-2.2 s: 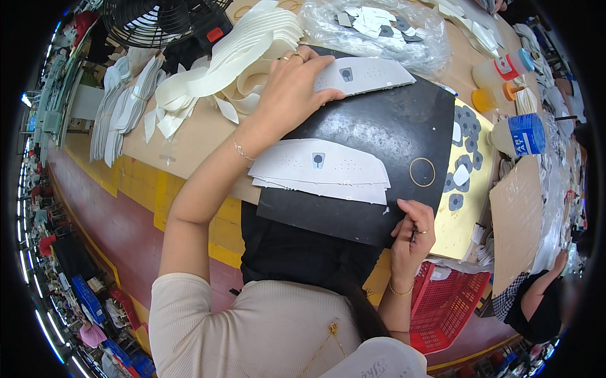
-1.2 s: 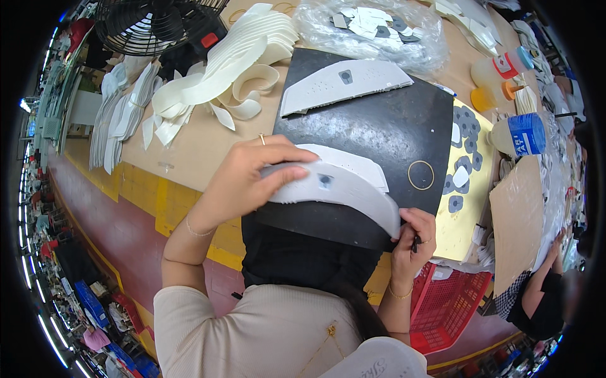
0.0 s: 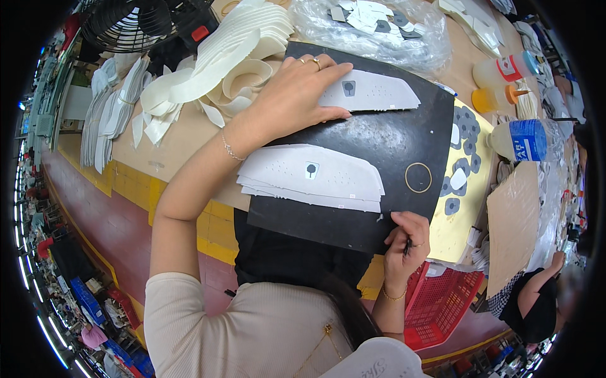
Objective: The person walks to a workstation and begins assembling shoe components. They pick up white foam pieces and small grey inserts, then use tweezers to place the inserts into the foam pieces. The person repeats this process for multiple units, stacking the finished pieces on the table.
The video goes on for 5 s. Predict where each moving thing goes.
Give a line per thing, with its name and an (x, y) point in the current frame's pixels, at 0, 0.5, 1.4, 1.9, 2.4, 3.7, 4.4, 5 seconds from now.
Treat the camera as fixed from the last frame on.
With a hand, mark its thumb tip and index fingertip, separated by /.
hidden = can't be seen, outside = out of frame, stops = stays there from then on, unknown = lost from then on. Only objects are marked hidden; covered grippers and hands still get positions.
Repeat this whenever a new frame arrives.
white shoe piece with grey insert: (351, 90) (352, 90) (315, 167) (315, 167) (315, 167) hidden hidden hidden
white shoe piece with grey insert: hidden hidden (349, 90) (349, 90) (351, 90) (332, 188) (316, 175) hidden
white shoe piece with grey insert: hidden hidden hidden hidden hidden (351, 93) (352, 94) (317, 175)
left hand: (344, 114)/(348, 67) (345, 111)/(351, 67) (308, 147)/(305, 120) (339, 110)/(335, 69) (338, 109)/(337, 69) (309, 189)/(326, 164) (338, 113)/(337, 73) (300, 180)/(310, 154)

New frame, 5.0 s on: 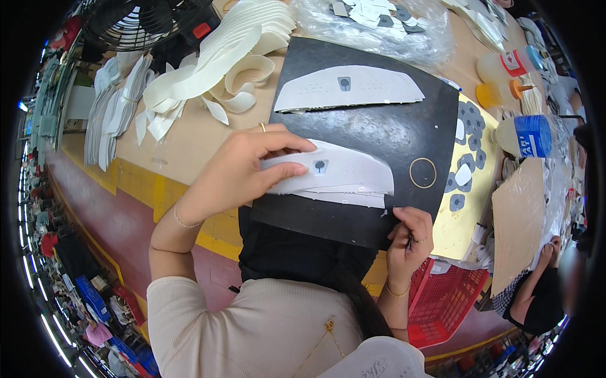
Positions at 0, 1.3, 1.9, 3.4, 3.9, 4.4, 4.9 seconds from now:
small black thread snips: (410, 242) (454, 242) (396, 218) (401, 219) (399, 219) (379, 248) (371, 261)
white shoe piece with grey insert: (321, 169) hidden (318, 156) stops
white shoe piece with grey insert: (346, 86) (385, 206) (361, 222) stops
left hand: (304, 175)/(314, 149) (371, 201)/(394, 174) (335, 251)/(357, 240) (340, 261)/(362, 253) (340, 260)/(360, 255) (339, 261)/(358, 254) (335, 254)/(349, 251)
right hand: (403, 224)/(397, 209) (416, 225)/(446, 183) (381, 223)/(396, 216) (381, 226)/(399, 219) (380, 227)/(397, 218) (380, 240)/(381, 227) (392, 256)/(374, 230)

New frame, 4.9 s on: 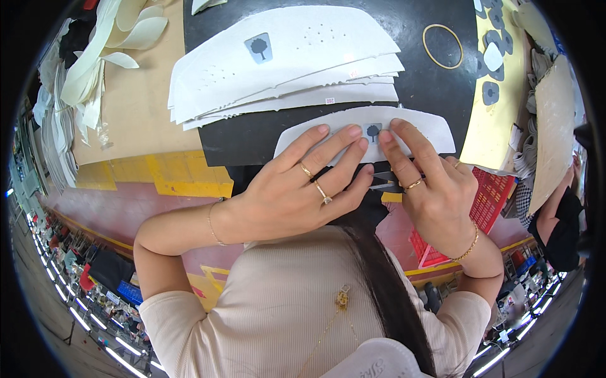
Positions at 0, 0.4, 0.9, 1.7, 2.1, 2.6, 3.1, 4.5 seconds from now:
small black thread snips: (390, 182) (401, 190) (405, 170) (492, 150) (475, 144) (471, 141) stops
white shoe piece with grey insert: (370, 132) (370, 134) (371, 138) (222, 70) (222, 70) (222, 70) (222, 70) hidden
white shoe piece with grey insert: outside outside outside outside outside outside outside (284, 75)
left hand: (339, 181)/(357, 174) (331, 174)/(358, 156) (330, 157)/(334, 119) (189, 65)/(179, 33) outside outside outside outside
right hand: (417, 171)/(387, 138) (418, 172)/(383, 141) (423, 154)/(392, 119) (472, 119)/(470, 104) (460, 116)/(453, 98) (455, 116)/(446, 100) stops

